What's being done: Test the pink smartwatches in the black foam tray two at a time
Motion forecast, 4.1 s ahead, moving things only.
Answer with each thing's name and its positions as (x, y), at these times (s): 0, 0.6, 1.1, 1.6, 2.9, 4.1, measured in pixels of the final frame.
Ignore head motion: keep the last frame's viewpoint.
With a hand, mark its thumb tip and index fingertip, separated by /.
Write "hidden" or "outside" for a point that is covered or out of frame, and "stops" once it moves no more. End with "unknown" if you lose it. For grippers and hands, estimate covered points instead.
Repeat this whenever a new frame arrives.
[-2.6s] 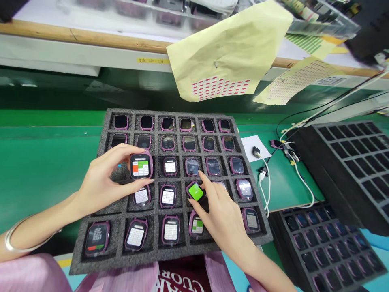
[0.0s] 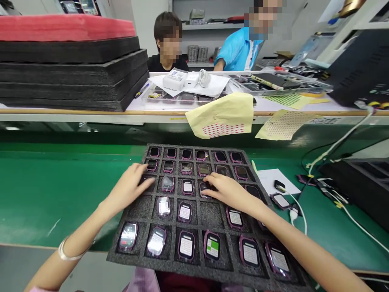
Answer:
pink smartwatch: hidden (167, 169) (177, 182) (179, 187) (179, 191) (178, 191)
pink smartwatch: (205, 188) (209, 181) (205, 185) (205, 189) (205, 195) (208, 192)
left hand: (150, 180)/(149, 168) (173, 176)/(170, 166) (184, 187)/(185, 169) (187, 193)/(188, 173) (186, 197)/(191, 180) (184, 195)/(189, 181)
right hand: (203, 190)/(203, 184) (203, 177)/(203, 174) (210, 183)/(198, 172) (211, 187)/(197, 176) (208, 194)/(194, 184) (213, 194)/(199, 183)

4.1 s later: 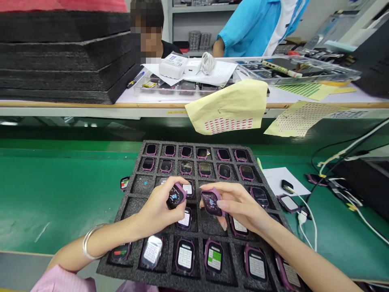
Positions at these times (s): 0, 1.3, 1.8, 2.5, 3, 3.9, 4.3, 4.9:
pink smartwatch: (211, 202) (205, 192) (205, 195) (201, 190) stops
pink smartwatch: hidden hidden hidden hidden (229, 192) (215, 206) (217, 208) (218, 208)
left hand: (183, 200)/(189, 184) (183, 199)/(189, 183) (186, 194)/(189, 184) (186, 202)/(183, 177) (187, 200)/(186, 176) (188, 206)/(192, 191) (187, 209)/(193, 193) (186, 211)/(194, 197)
right hand: (217, 202)/(200, 187) (204, 196)/(196, 178) (207, 192)/(198, 182) (210, 199)/(201, 179) (225, 192)/(225, 181) (221, 203)/(203, 189) (224, 209)/(204, 194) (223, 209)/(204, 193)

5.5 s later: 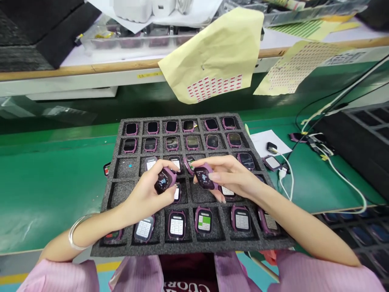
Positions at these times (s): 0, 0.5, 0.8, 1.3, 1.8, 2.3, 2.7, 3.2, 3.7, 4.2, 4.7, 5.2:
pink smartwatch: (164, 180) (157, 177) (168, 170) (169, 173) (167, 173) (164, 182) (162, 183) (161, 180) (159, 181) (157, 180) (157, 178) (170, 176)
pink smartwatch: (205, 177) (208, 179) (200, 172) (201, 171) (202, 170) (198, 176) (198, 178) (200, 180) (201, 180) (204, 179) (205, 179) (202, 173)
left hand: (173, 185)/(177, 171) (171, 181)/(171, 167) (180, 183)/(178, 159) (174, 179)/(177, 164) (181, 182)/(176, 166) (176, 188)/(176, 178) (174, 187)/(174, 179) (173, 186)/(174, 176) (171, 187)/(173, 178) (171, 183)/(169, 176) (171, 183)/(169, 174) (175, 181)/(185, 162)
right hand: (210, 178)/(192, 165) (214, 180)/(193, 164) (206, 174)/(189, 159) (204, 176)/(193, 154) (203, 172)/(193, 153) (203, 177)/(190, 163) (203, 180)/(191, 164) (203, 183)/(190, 168) (205, 181)/(192, 167) (209, 179)/(196, 165) (210, 181)/(195, 168) (201, 176)/(191, 160)

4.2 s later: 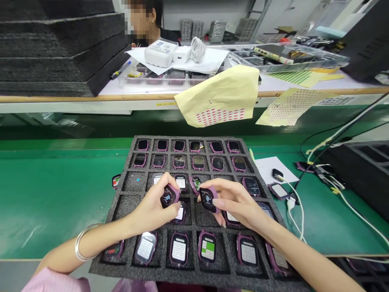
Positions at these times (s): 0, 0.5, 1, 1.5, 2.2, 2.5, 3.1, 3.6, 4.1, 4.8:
pink smartwatch: (170, 195) (170, 194) (181, 193) (181, 195) (180, 197) (178, 199) (138, 174) (129, 183) stops
pink smartwatch: (208, 200) (209, 200) (206, 193) (205, 196) (207, 199) (209, 194) (230, 185) (230, 185) (230, 185) hidden
pink smartwatch: (252, 187) (252, 187) (252, 187) (252, 187) (252, 187) (252, 187) (256, 188) (248, 177) (207, 173) (205, 188)
pink smartwatch: (140, 161) (140, 161) (140, 161) (140, 161) (140, 161) (140, 161) (140, 161) (142, 161) (152, 156) (167, 182)
left hand: (176, 200)/(175, 193) (176, 200)/(175, 191) (180, 199)/(190, 181) (182, 198)/(191, 183) (188, 197)/(192, 184) (186, 195)/(191, 184) (145, 183)/(144, 167) (145, 158)/(140, 159) (155, 147)/(160, 151) (177, 187)/(180, 164)
right hand: (213, 200)/(200, 185) (214, 202)/(200, 187) (206, 197)/(196, 179) (204, 197)/(195, 181) (209, 185)/(195, 185) (208, 200)/(199, 177) (248, 183)/(245, 179) (241, 177)/(246, 174) (210, 172)/(199, 159) (213, 185)/(197, 170)

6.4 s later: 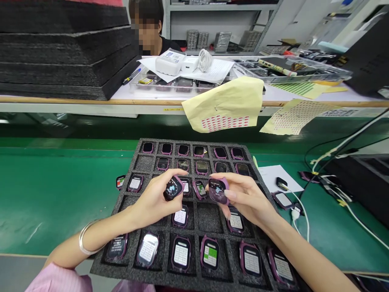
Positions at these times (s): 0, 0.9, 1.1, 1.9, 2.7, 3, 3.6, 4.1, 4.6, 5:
pink smartwatch: (218, 190) (221, 191) (214, 186) (212, 191) (247, 189) (259, 197) stops
pink smartwatch: (173, 188) (171, 180) (180, 181) (184, 187) (182, 189) (170, 181) (168, 176) (173, 184) (177, 189) (175, 190)
pink smartwatch: (243, 170) (243, 170) (243, 170) (243, 170) (243, 170) (243, 170) (237, 168) (201, 182) (205, 191) (207, 193)
left hand: (178, 192)/(187, 173) (179, 189)/(183, 165) (183, 190)/(187, 164) (185, 194)/(193, 172) (186, 189)/(191, 176) (178, 191)/(177, 166) (178, 182)/(180, 162) (183, 188)/(186, 173) (184, 196)/(191, 182) (183, 196)/(190, 182)
right hand: (224, 192)/(211, 175) (226, 190)/(210, 173) (221, 187)/(205, 171) (210, 193)/(202, 177) (244, 197)/(237, 173) (257, 197)/(250, 180) (230, 167)/(230, 166) (206, 181)/(193, 167) (211, 191)/(194, 176) (215, 194)/(195, 178)

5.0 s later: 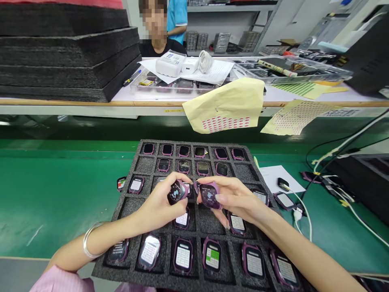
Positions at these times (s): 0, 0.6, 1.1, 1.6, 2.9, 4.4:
pink smartwatch: (177, 192) (173, 184) (171, 183) (167, 185) (181, 192) (176, 188)
pink smartwatch: (209, 195) (219, 187) (215, 186) (217, 190) (209, 194) (232, 173)
left hand: (184, 198)/(191, 184) (178, 191)/(185, 176) (178, 189)/(182, 174) (174, 190)/(180, 176) (184, 195)/(189, 178) (181, 201)/(183, 170)
right hand: (217, 196)/(197, 179) (225, 188)/(206, 170) (220, 183)/(204, 167) (225, 190)/(206, 171) (206, 193)/(199, 179) (228, 184)/(224, 155)

